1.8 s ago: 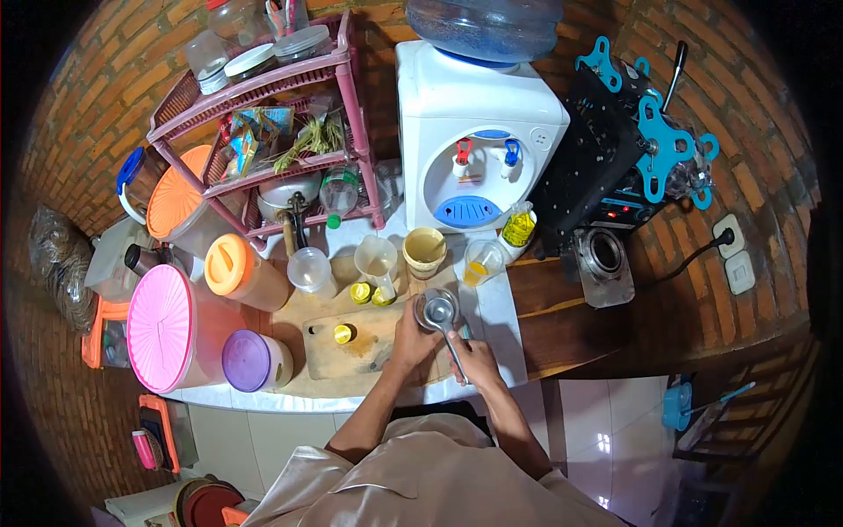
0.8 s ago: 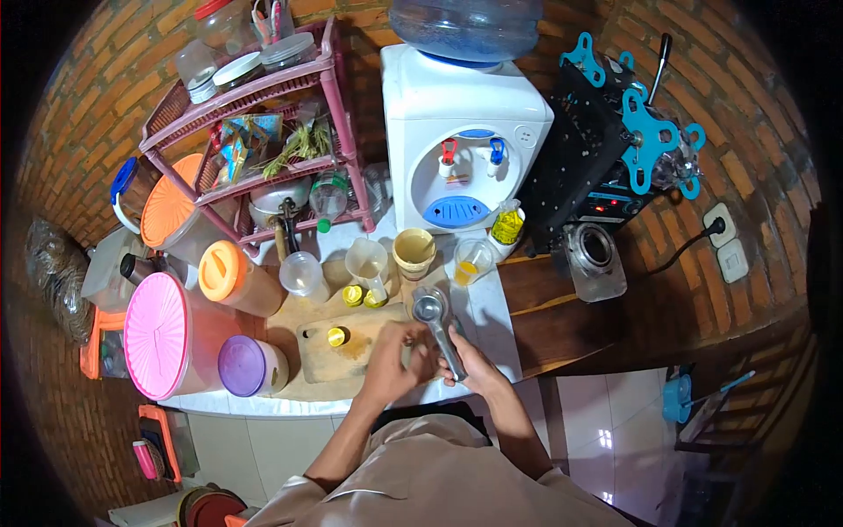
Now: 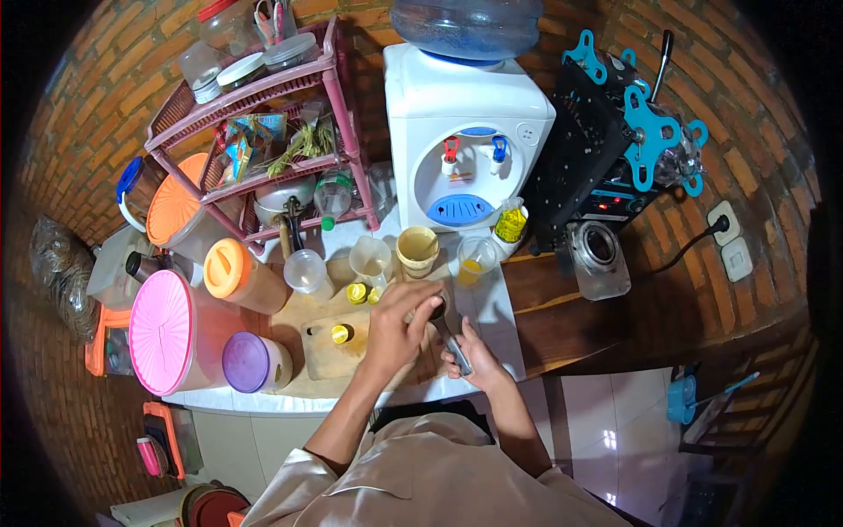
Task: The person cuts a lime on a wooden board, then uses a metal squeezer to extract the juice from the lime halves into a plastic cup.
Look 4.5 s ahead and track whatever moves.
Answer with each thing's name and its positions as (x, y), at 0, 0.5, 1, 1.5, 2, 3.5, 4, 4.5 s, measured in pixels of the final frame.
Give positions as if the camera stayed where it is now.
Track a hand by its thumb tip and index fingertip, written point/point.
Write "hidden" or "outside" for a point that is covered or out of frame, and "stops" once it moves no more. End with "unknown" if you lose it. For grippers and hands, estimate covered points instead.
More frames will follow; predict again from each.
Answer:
metal citrus squeezer: (444, 328) (443, 311) (442, 317) (438, 318) (438, 316) (438, 315) (439, 318) (440, 326)
clear plastic cup: (431, 296) (431, 296) (431, 296) (431, 296) (431, 296) (428, 295) (431, 310) (433, 317)
left hand: (437, 303)/(437, 288) (456, 350)/(450, 338) (446, 322)/(451, 338) (443, 328)/(439, 346) (445, 324)/(438, 337) (439, 320)/(410, 280) (442, 326)/(418, 304) (443, 334)/(421, 307)
right hand: (468, 317)/(444, 346) (461, 322)/(446, 332) (454, 329)/(447, 346) (449, 332)/(440, 346) (464, 323)/(437, 347) (451, 335)/(442, 348) (455, 340)/(449, 354) (458, 347)/(450, 360)

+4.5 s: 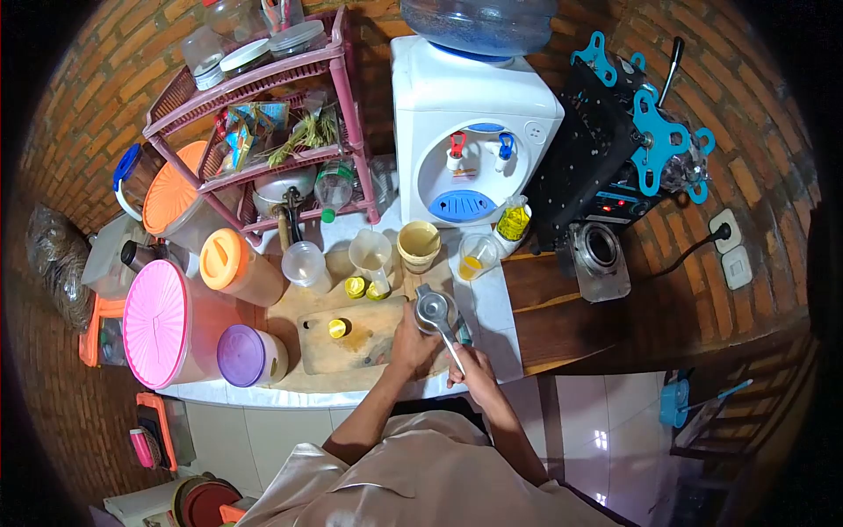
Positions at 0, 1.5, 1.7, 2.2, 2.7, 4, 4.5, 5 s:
left hand: (442, 331)/(421, 304) (447, 302)/(449, 293) (417, 259)/(411, 260) (435, 324)/(428, 319) (442, 318)/(429, 309) (389, 263)/(416, 254) (452, 338)/(452, 351) (456, 339)/(451, 352)

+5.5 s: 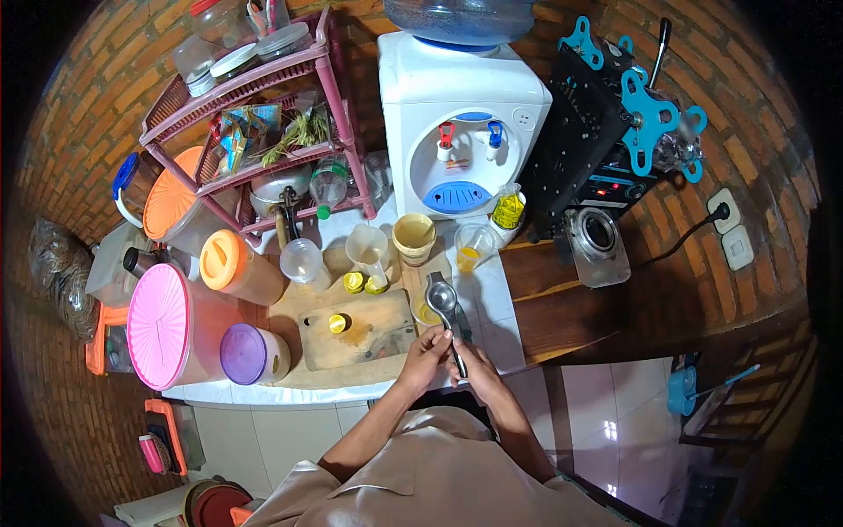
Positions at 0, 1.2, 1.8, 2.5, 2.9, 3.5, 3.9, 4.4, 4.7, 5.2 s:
green lime half: hidden hidden (425, 282) (422, 290) (353, 299) (353, 280) stops
green lime half: (339, 321) (339, 321) (339, 321) (339, 321) (338, 321) (337, 321) (337, 321) (400, 309) (434, 299) (427, 299)
left hand: (448, 332)/(455, 339) (453, 334)/(434, 345) (404, 259)/(422, 272) (422, 300)/(414, 287) (363, 301)/(353, 298) (355, 293)/(352, 279) (348, 332)/(331, 311) (417, 317)/(402, 298) (439, 308)/(427, 294) (397, 266)/(375, 251)
right hand: (458, 339)/(447, 354) (459, 340)/(446, 351) (452, 351)/(443, 354) (450, 356)/(444, 354) (452, 355)/(444, 353) (454, 355)/(447, 355) (451, 351)/(444, 353) stops

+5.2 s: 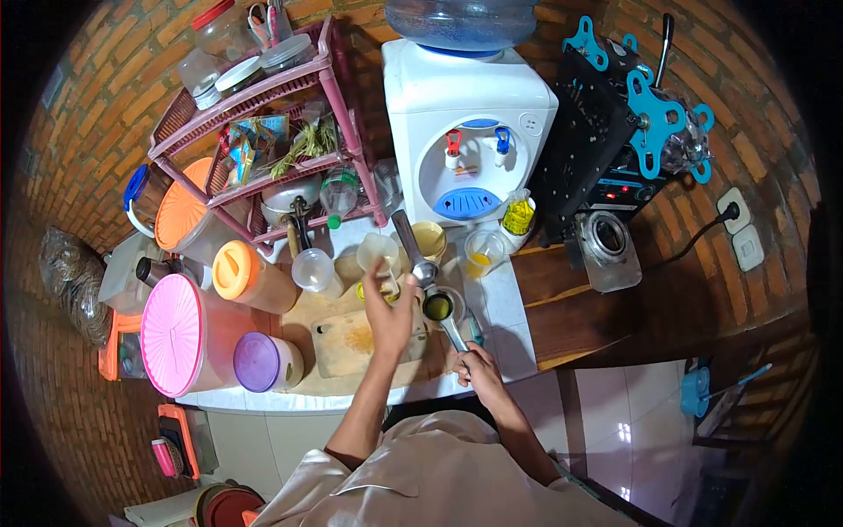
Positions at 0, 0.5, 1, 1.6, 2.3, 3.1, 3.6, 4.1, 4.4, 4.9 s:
left hand: (407, 276)/(385, 261) (455, 317)/(431, 313) (462, 320)/(465, 345) (461, 333)/(459, 341) (464, 336)/(457, 346) (466, 336)/(457, 343) (460, 333)/(450, 345) (460, 337)/(454, 353) (464, 335)/(458, 352) (464, 335)/(450, 349)
right hand: (463, 352)/(455, 355) (467, 350)/(458, 351) (487, 340)/(461, 361) (466, 354)/(452, 360) (463, 355)/(454, 363) (464, 352)/(454, 354) (469, 352)/(454, 352) (460, 354)/(455, 358) stops

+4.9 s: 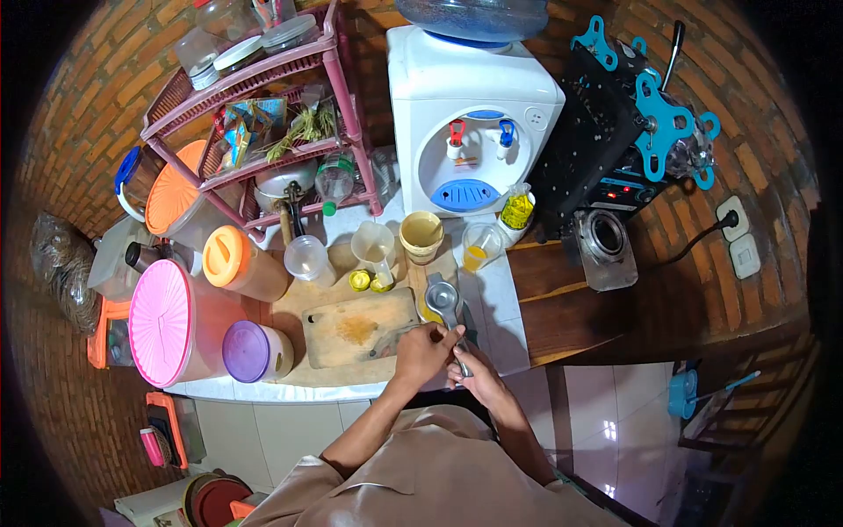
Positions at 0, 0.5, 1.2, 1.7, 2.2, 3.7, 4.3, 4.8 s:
left hand: (461, 329)/(445, 343) (456, 334)/(447, 351) (460, 335)/(442, 347) (455, 324)/(441, 336) (460, 333)/(452, 348) (449, 318)/(435, 297) (447, 317)/(437, 302) (438, 300)/(433, 299)

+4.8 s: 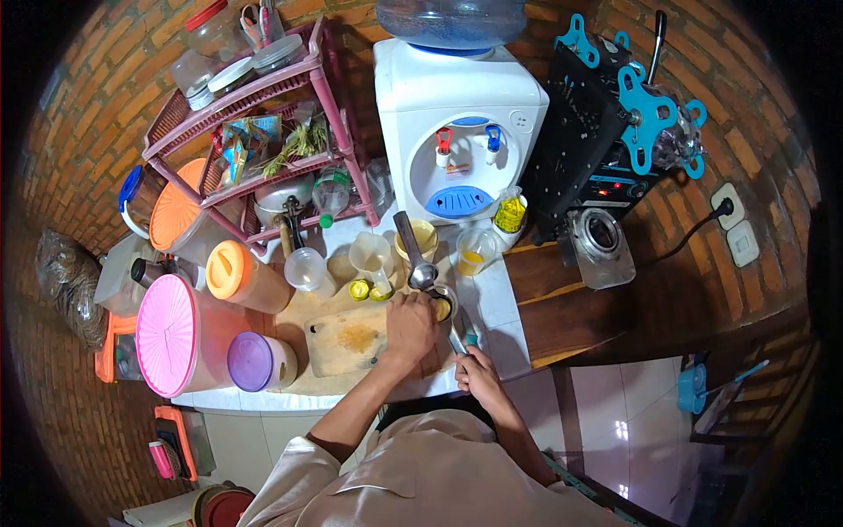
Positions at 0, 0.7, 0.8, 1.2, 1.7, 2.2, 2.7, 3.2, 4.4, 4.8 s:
left hand: (433, 305)/(429, 305) (418, 297)/(403, 285) (404, 271)/(383, 257) (446, 312)/(432, 302) (448, 327)/(450, 342) (450, 327)/(448, 339) (450, 329)/(446, 341) (451, 329)/(441, 336) (449, 327)/(435, 325) (447, 323)/(444, 330)
right hand: (459, 355)/(457, 360) (457, 352)/(454, 358) (456, 353)/(452, 359) (477, 334)/(449, 357) (455, 345)/(447, 351) stops

